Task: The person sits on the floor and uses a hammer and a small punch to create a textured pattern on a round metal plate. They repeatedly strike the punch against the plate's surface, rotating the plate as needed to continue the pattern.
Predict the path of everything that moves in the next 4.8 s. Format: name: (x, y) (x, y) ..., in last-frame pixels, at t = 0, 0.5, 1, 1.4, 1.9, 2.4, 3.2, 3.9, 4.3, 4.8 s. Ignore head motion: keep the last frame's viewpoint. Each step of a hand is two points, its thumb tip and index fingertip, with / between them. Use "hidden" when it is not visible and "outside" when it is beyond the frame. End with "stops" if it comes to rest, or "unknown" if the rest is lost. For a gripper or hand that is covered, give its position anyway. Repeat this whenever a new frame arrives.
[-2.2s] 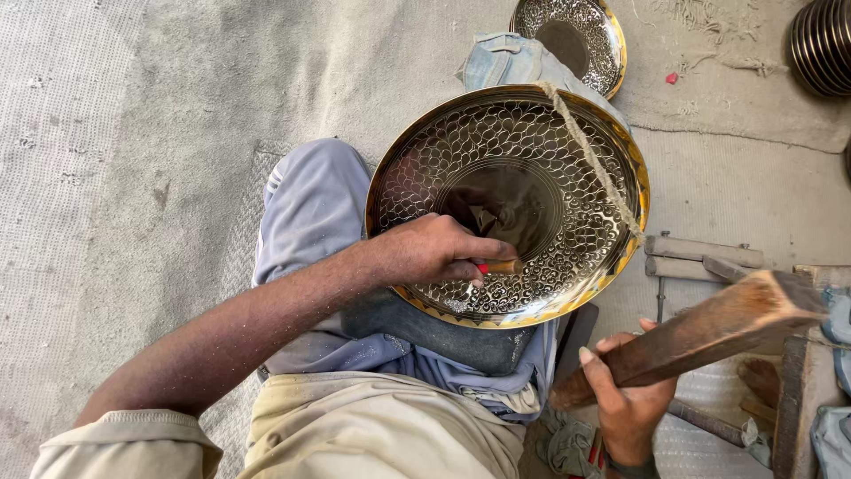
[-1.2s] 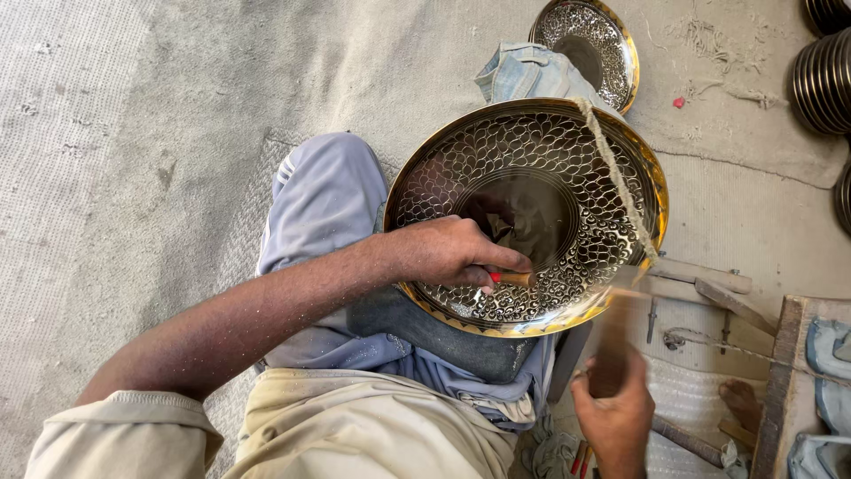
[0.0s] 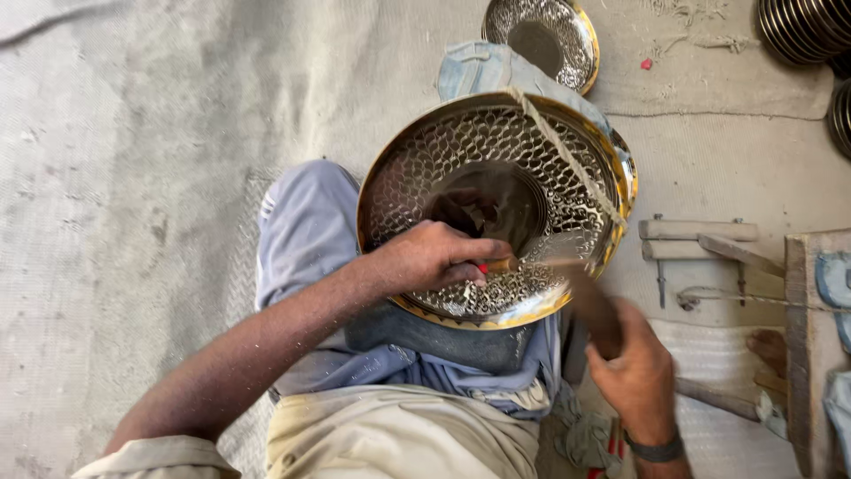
wooden bar mallet: (593, 309) (635, 314) (575, 313) (599, 308) (576, 322) (635, 336) (602, 311) (593, 324) (601, 331) (614, 315)
small punch with red band: (495, 266) (498, 270) (498, 272) (505, 273) (505, 280) (505, 281) (507, 275) (513, 282) (509, 281) (494, 258)
left hand: (483, 286)/(510, 253) (485, 288)/(514, 255) (480, 282)/(516, 253) (492, 293)/(525, 260) (491, 297)/(527, 265) (486, 300)/(525, 271) (493, 293)/(529, 262) (492, 297)/(532, 268) (494, 294)/(533, 268) (495, 269)/(507, 248)
right hand: (586, 347)/(615, 309) (589, 348)/(622, 308) (596, 360)/(628, 315) (584, 360)/(614, 318) (582, 358)/(616, 323) (585, 368)/(618, 330) (586, 365)/(620, 328) (596, 362)/(631, 328) (593, 364)/(633, 329) (580, 360)/(616, 332)

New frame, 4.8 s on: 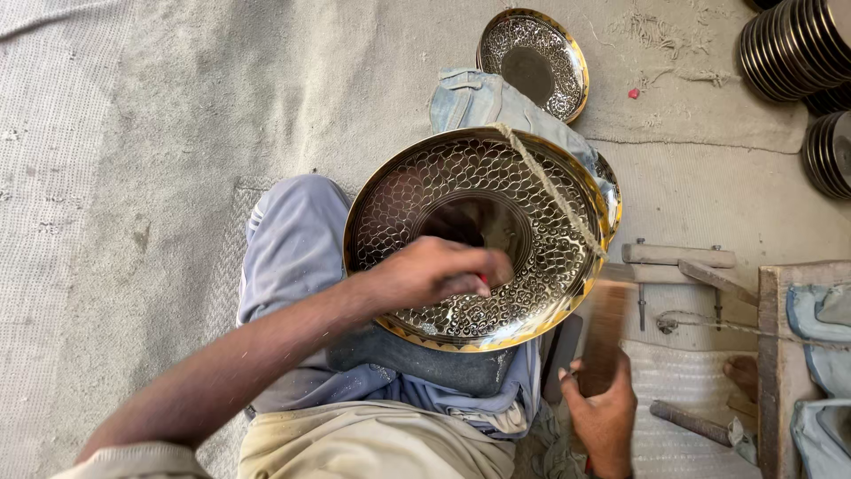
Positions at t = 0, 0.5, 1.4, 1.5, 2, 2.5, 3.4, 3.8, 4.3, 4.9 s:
wooden bar mallet: (602, 335) (581, 329) (551, 320) (565, 305) (567, 323) (568, 339) (602, 379) (574, 370) (583, 377) (567, 374)
small punch with red band: (487, 279) (432, 381) (396, 332) (335, 284) (397, 273) (463, 260) (532, 301) stops
gold-rimmed textured metal plate: (476, 238) (440, 326) (441, 287) (457, 268) (510, 213) (527, 223) stops
left hand: (487, 291)/(500, 270) (434, 367)/(438, 344) (388, 333)/(387, 312) (334, 287)/(314, 266) (400, 203)/(397, 189) (470, 274)/(470, 244) (514, 316)/(555, 292) stops
right hand: (567, 378)/(604, 352) (521, 358)/(542, 350) (562, 342)/(565, 331) (576, 329)/(575, 314) (587, 271)/(583, 275) (570, 346)/(577, 344) (578, 423)/(609, 409) (576, 415)/(612, 381) (574, 418)/(609, 387) (568, 421)/(603, 390)

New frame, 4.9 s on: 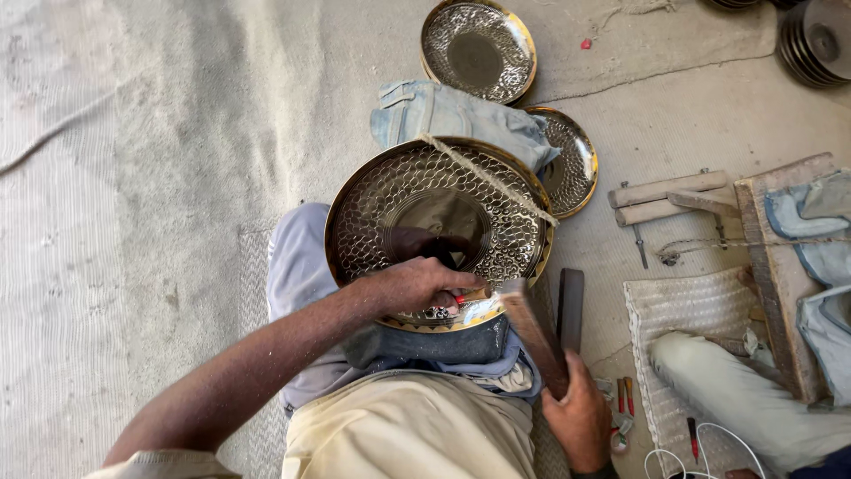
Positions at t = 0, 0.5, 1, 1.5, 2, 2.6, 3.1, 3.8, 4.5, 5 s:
wooden bar mallet: (537, 343) (562, 354) (499, 289) (502, 258) (527, 262) (500, 261) (520, 265) (524, 257) (526, 270) (531, 270)
small punch with red band: (469, 295) (464, 291) (403, 293) stops
left hand: (456, 308)/(487, 283) (450, 306)/(479, 279) (413, 297)/(397, 282) (419, 302)/(401, 279) (422, 301)/(404, 283) (421, 302)/(404, 277) (420, 300)/(402, 276) stops
right hand: (547, 385)/(571, 350) (532, 391)/(556, 374) (523, 315)/(511, 261) (534, 270)/(495, 225) (536, 270)/(497, 229) (537, 282)/(498, 229) (533, 279)/(500, 231) (533, 272)/(490, 224) (537, 276)/(499, 234) (539, 272)/(500, 231)

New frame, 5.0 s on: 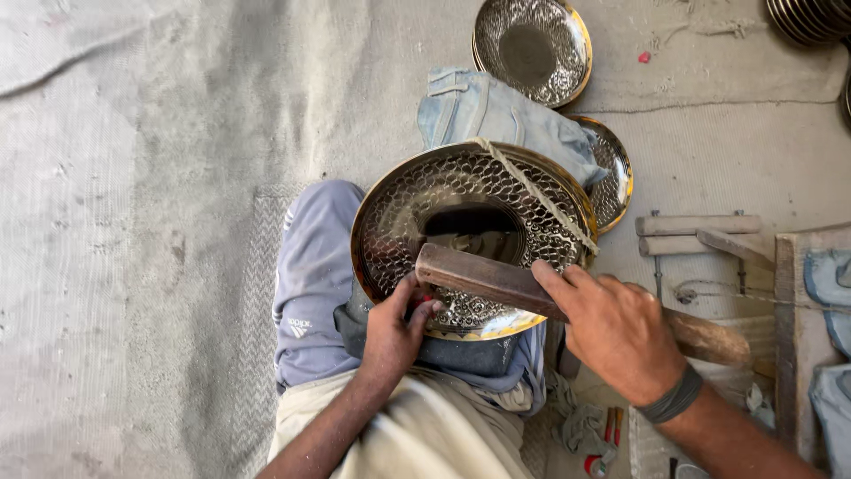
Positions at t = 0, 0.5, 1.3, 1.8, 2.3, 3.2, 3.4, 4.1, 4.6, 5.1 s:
wooden bar mallet: (565, 299) (550, 288) (546, 286) (555, 299) (541, 294) (545, 313) (549, 319) (546, 322) (540, 319) (547, 297)
small punch with red band: (425, 297) (425, 291) (424, 288) (427, 289) (432, 283) (434, 281) (436, 282) (440, 280) stops
left hand: (432, 305)/(423, 274) (433, 302)/(420, 272) (436, 300)/(425, 268) (435, 300)/(423, 268) (437, 299)/(431, 265) (441, 298)/(440, 262) (441, 298)/(442, 260) stops
right hand: (572, 302)/(539, 253) (549, 308)/(549, 243) (562, 318)/(543, 253) (561, 311)/(545, 255) (548, 325)/(564, 269) (553, 332)/(559, 272) (549, 331)/(555, 275) (551, 345)/(557, 284) (543, 343)/(566, 292) (543, 345)/(561, 293)

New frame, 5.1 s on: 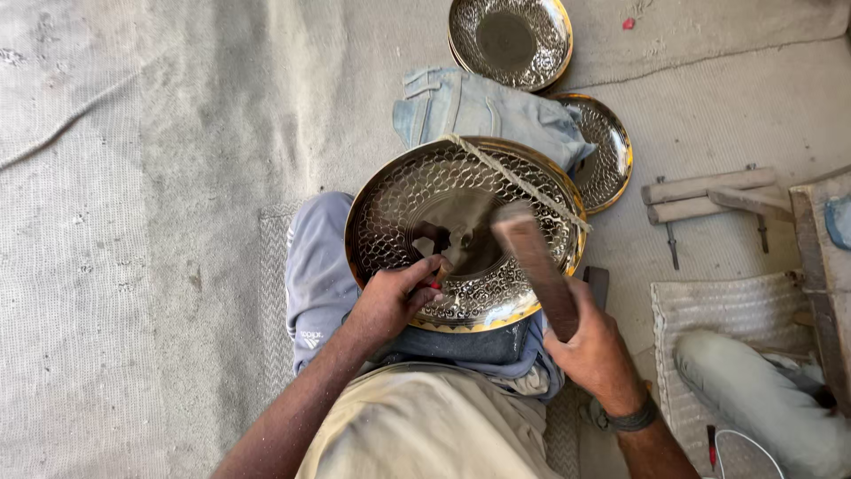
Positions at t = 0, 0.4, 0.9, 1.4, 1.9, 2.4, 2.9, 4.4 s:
wooden bar mallet: (548, 286) (531, 307) (588, 276) (548, 288) (535, 314) (528, 307) (527, 310) (573, 330)
small punch with red band: (436, 277) (437, 281) (436, 276) (437, 280) (438, 282) (437, 283) (433, 285) (463, 285)
left hand: (435, 297)/(441, 265) (436, 295)/(443, 261) (437, 294)/(442, 267) (437, 299)/(442, 261) (436, 299)/(445, 261) (435, 298)/(446, 262) (432, 298)/(438, 264) (464, 297)/(475, 266)
right hand: (549, 335)/(561, 280) (547, 335)/(560, 281) (554, 326)/(574, 285) (549, 331)/(568, 285) (546, 341)/(557, 288) (544, 342)/(557, 287) (544, 347)/(551, 290) (569, 340)/(590, 298)

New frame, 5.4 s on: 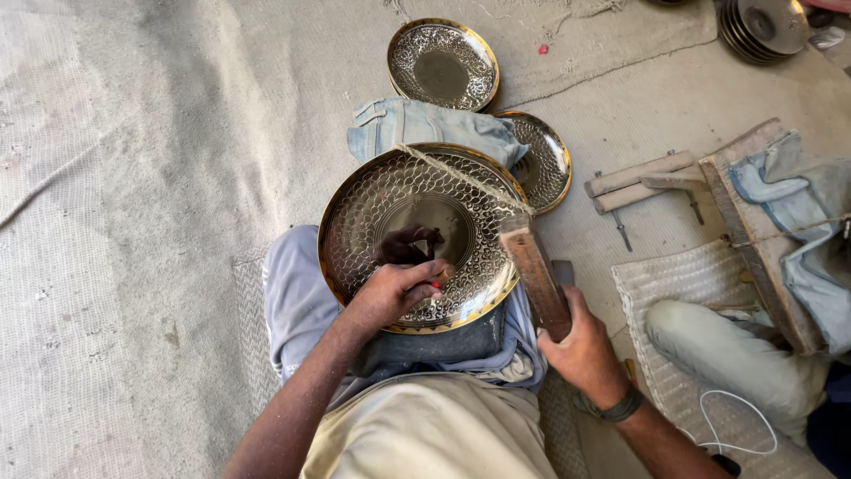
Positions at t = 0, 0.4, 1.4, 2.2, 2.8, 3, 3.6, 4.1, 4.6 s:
wooden bar mallet: (543, 290) (526, 311) (568, 286) (536, 302) (541, 295) (526, 295) (533, 297) (527, 295) (568, 284)
right hand: (542, 333)/(553, 287) (542, 342)/(553, 293) (533, 321)/(545, 292) (542, 330)/(547, 283) (540, 336)/(548, 293) (543, 340)/(550, 292) (529, 330)/(539, 307) (535, 333)/(544, 293) (534, 329)/(551, 297)

